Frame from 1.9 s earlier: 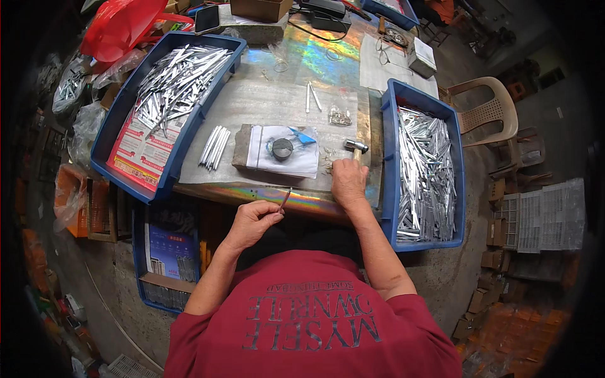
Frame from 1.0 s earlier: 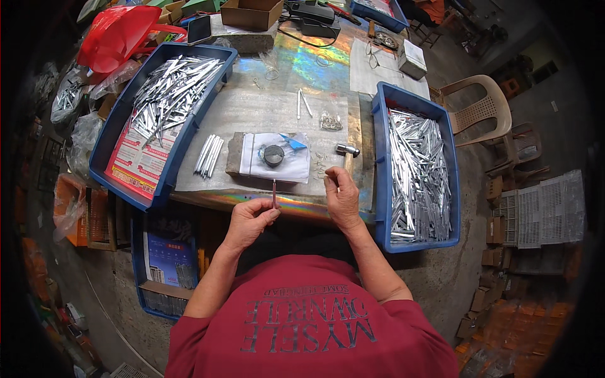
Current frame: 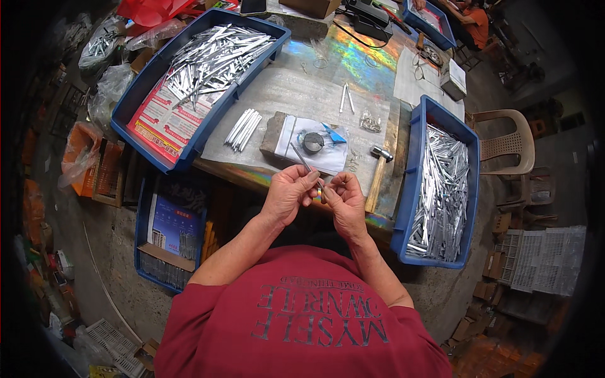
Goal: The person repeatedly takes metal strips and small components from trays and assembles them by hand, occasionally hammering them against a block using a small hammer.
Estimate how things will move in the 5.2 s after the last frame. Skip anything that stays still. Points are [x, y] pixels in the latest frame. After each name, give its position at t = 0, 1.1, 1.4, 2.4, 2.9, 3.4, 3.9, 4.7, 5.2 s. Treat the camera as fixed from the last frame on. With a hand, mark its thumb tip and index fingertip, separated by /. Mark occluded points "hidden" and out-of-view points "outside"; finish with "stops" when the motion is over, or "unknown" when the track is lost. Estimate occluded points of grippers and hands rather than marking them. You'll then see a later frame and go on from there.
thin silver metal strip: [303, 162] [302, 166] [302, 165] [299, 166] [292, 159] [297, 128] [297, 128] [310, 138] [319, 145]
left hand: [315, 172]/[316, 173] [313, 175]/[314, 179] [315, 176]/[315, 177] [313, 178]/[313, 179] [304, 164]/[306, 168] [306, 136]/[307, 135] [306, 136]/[306, 135] [314, 141]/[313, 139] [315, 140]/[314, 138]

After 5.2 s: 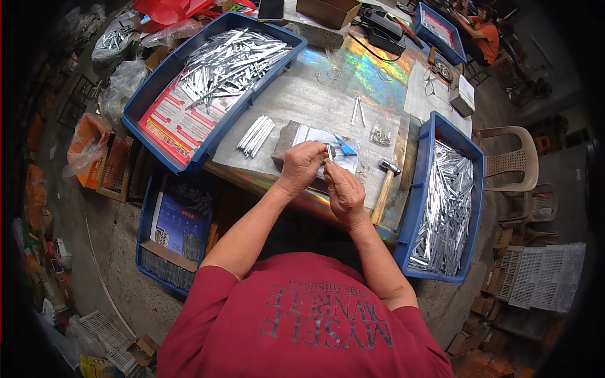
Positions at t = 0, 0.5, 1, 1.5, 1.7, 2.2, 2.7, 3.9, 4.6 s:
thin silver metal strip: [330, 156] [331, 162] [332, 161] [335, 161] [332, 161] [333, 163] [329, 157] [338, 206] [261, 142]
small hammer with wooden handle: [385, 186] [386, 184] [372, 168] [372, 156] [371, 150] [388, 161] [387, 182] [384, 187] [384, 187]
left hand: [326, 151]/[325, 149] [328, 152]/[325, 150] [328, 152]/[325, 149] [328, 152]/[328, 149] [327, 152]/[326, 150] [328, 153]/[326, 152] [326, 151]/[325, 149] [332, 207]/[330, 204] [254, 153]/[252, 150]
right hand: [328, 176]/[330, 164] [381, 198]/[391, 191] [370, 198]/[377, 177] [383, 190]/[392, 161] [380, 188]/[387, 157] [385, 191]/[395, 167] [385, 192]/[387, 183] [355, 195]/[346, 200] [352, 202]/[344, 195]

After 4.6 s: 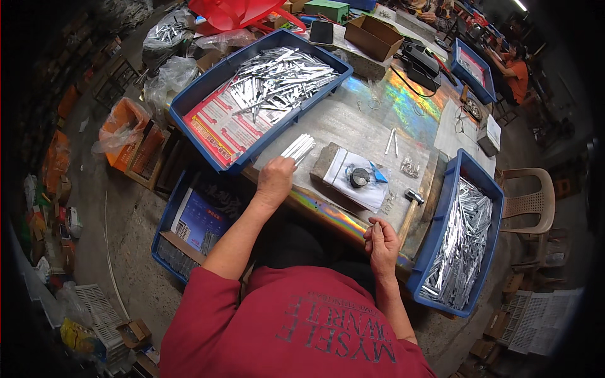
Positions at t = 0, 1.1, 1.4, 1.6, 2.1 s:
left hand: [293, 166]/[292, 163] [265, 124]/[260, 124] [260, 140]/[261, 137] [259, 141]/[260, 137] [253, 149]/[252, 145]

